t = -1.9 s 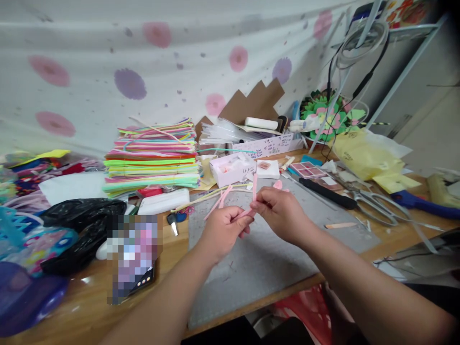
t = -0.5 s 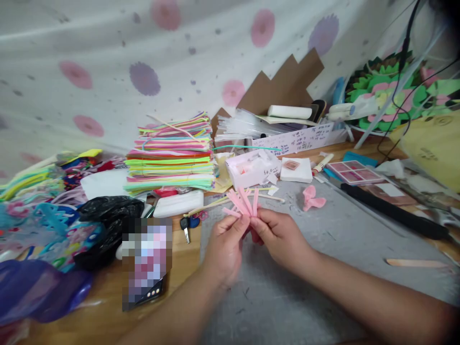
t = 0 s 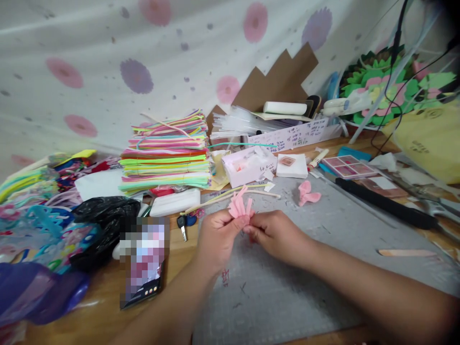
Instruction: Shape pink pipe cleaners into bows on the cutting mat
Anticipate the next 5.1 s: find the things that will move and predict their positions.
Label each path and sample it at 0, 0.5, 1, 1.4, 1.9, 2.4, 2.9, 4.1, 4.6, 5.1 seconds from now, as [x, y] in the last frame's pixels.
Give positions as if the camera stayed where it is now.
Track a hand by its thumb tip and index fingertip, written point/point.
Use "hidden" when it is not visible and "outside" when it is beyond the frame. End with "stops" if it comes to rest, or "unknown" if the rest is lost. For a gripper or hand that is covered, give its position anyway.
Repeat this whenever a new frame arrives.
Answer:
pink pipe cleaner bundle: [241, 211] [248, 218] [251, 221] [250, 219] [251, 219] [252, 230] [254, 224] [238, 215] [242, 216] [243, 216]
left hand: [250, 217]/[253, 214] [256, 226]/[258, 235] [258, 225]/[254, 246] [255, 222]/[255, 239] [258, 225]/[254, 243] [265, 232]/[263, 244] [261, 226]/[260, 239] [246, 213]/[249, 217] [235, 206]/[232, 222] [236, 205]/[232, 224]
right hand: [246, 227]/[252, 241] [250, 217]/[252, 226] [253, 220]/[257, 225] [253, 215]/[258, 221] [251, 214]/[255, 225] [256, 228]/[247, 228] [257, 217]/[258, 224] [250, 221]/[251, 231] [253, 221]/[261, 233] [254, 222]/[262, 234]

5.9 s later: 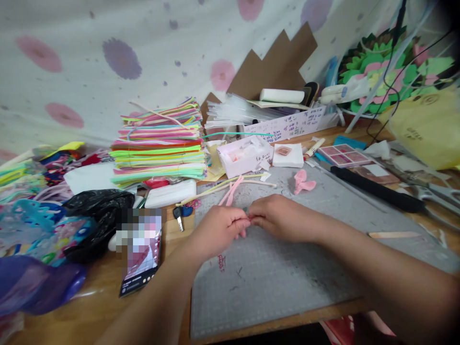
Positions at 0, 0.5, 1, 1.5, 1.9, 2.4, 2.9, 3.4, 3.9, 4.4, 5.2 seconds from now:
pink pipe cleaner bundle: [246, 220] [250, 213] [245, 210] [246, 213] [262, 233] [244, 203] [240, 212] [245, 214] [256, 223] [257, 223] [249, 204]
left hand: [248, 221]/[249, 235] [250, 213]/[248, 226] [249, 209]/[247, 221] [248, 214]/[244, 226] [263, 236]/[254, 250] [241, 205]/[243, 220] [246, 208]/[246, 218] [243, 219]/[244, 230] [254, 226]/[255, 239] [259, 224]/[256, 239] [241, 212]/[244, 220]
right hand: [251, 220]/[253, 230] [252, 214]/[247, 216] [254, 206]/[252, 208] [255, 211]/[251, 215] [257, 220]/[261, 225] [247, 207]/[252, 214] [252, 216]/[243, 219] [254, 216]/[250, 223] [258, 216]/[255, 220] [257, 223]/[258, 227] [244, 201]/[249, 210]

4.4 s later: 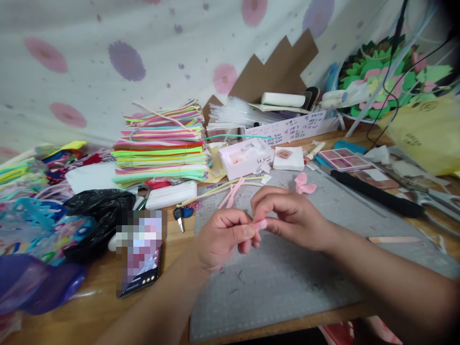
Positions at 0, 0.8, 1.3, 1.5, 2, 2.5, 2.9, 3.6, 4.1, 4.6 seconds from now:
pink pipe cleaner bundle: [258, 225] [250, 206] [243, 211] [245, 213] [247, 215] [247, 215] [250, 225] [250, 225] [238, 197] [254, 209]
left hand: [260, 227]/[257, 241] [242, 214]/[244, 222] [247, 212]/[245, 223] [248, 216]/[248, 227] [244, 219]/[244, 232] [241, 217]/[244, 231] [247, 223]/[246, 237] [249, 226]/[247, 236] [242, 203]/[244, 206] [256, 216]/[254, 231]
right hand: [258, 225]/[259, 229] [245, 204]/[250, 212] [253, 214]/[245, 212] [253, 218]/[246, 219] [254, 213]/[250, 220] [251, 215]/[249, 220] [250, 224]/[258, 230] [251, 224]/[256, 231] [243, 217]/[246, 222] [257, 196]/[257, 206]

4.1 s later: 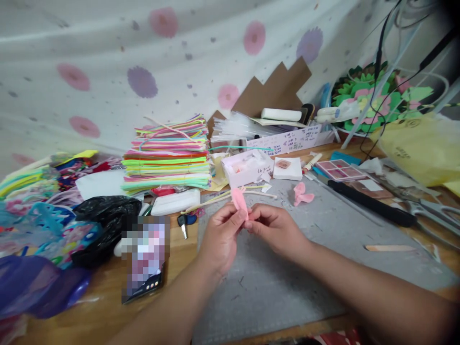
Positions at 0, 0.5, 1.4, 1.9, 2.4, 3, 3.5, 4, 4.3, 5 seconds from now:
pink pipe cleaner bundle: [240, 204] [255, 215] [253, 212] [256, 213] [253, 211] [251, 213] [253, 212] [250, 214] [251, 221] [252, 223]
left hand: [244, 210]/[246, 212] [257, 222]/[255, 236] [251, 218]/[248, 232] [252, 220]/[248, 234] [248, 217]/[249, 233] [249, 215]/[250, 225] [252, 217]/[252, 227] [249, 216]/[248, 226] [248, 218]/[250, 233] [248, 221]/[252, 238]
right hand: [245, 223]/[248, 228] [257, 203]/[258, 212] [258, 203]/[262, 217] [264, 205]/[259, 211] [255, 212]/[268, 222] [249, 220]/[260, 225] [251, 217]/[257, 223] stops

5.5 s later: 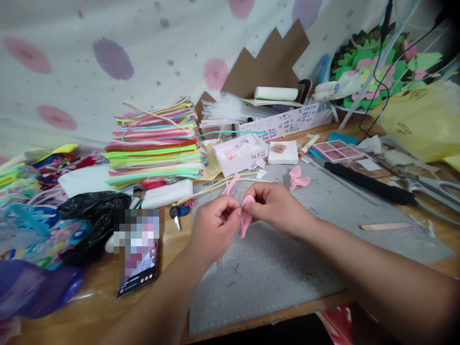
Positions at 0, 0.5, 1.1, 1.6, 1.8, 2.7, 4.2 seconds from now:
pink pipe cleaner bundle: [246, 214] [245, 212] [245, 209] [243, 199] [241, 198] [239, 196] [246, 201]
left hand: [240, 209]/[241, 219] [241, 207]/[240, 215] [251, 209]/[246, 223] [245, 207]/[242, 219] [243, 206]/[239, 219] [242, 209]/[240, 217] [240, 211]/[240, 224]
right hand: [244, 206]/[246, 210] [244, 207]/[246, 211] [247, 193]/[251, 202] [246, 189]/[251, 203] [241, 200]/[250, 211] [241, 206]/[247, 213] [241, 204]/[244, 211]

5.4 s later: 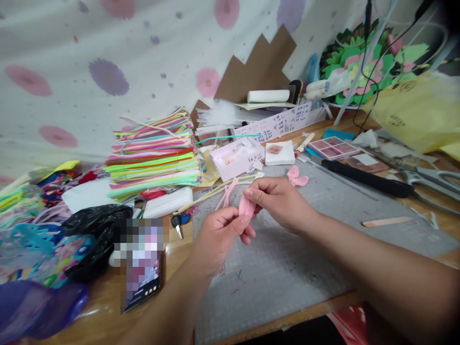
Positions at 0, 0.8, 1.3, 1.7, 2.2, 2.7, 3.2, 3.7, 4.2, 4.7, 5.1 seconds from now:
pink pipe cleaner bundle: [247, 207] [249, 218] [247, 206] [250, 213] [251, 218] [246, 207] [250, 208] [249, 215] [250, 217] [246, 210] [245, 206]
left hand: [249, 217]/[250, 230] [252, 227]/[257, 244] [246, 219]/[255, 226] [251, 222]/[259, 232] [252, 226]/[264, 237] [246, 218]/[253, 219] [250, 221]/[258, 231] [248, 229]/[259, 243] [249, 227]/[256, 239] [241, 219]/[252, 234] [242, 216]/[250, 227]
right hand: [243, 192]/[249, 208] [240, 201]/[250, 218] [259, 177]/[251, 205] [244, 194]/[254, 228] [246, 199]/[261, 220] [249, 224]/[244, 200] [245, 205]/[248, 219] [248, 202]/[254, 224] [247, 203]/[254, 234] [241, 213]/[249, 233] [242, 207]/[249, 215]

